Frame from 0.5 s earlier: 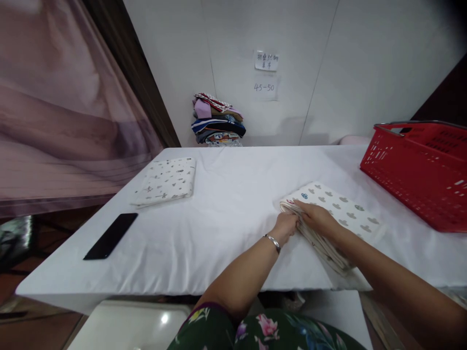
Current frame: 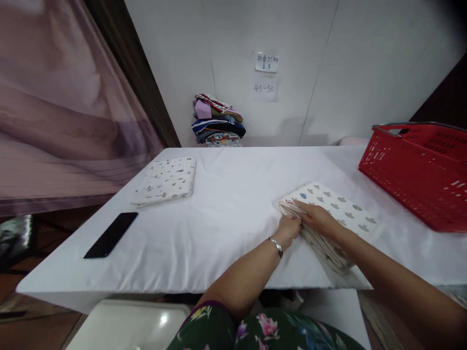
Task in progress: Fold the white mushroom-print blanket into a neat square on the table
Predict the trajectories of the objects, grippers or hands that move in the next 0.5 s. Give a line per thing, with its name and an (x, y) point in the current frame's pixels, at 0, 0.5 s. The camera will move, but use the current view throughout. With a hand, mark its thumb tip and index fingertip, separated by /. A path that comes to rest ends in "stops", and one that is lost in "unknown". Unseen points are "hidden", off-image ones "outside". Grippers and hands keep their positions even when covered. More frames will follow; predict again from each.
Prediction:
right hand: (302, 212)/(292, 201) (307, 227)/(298, 209)

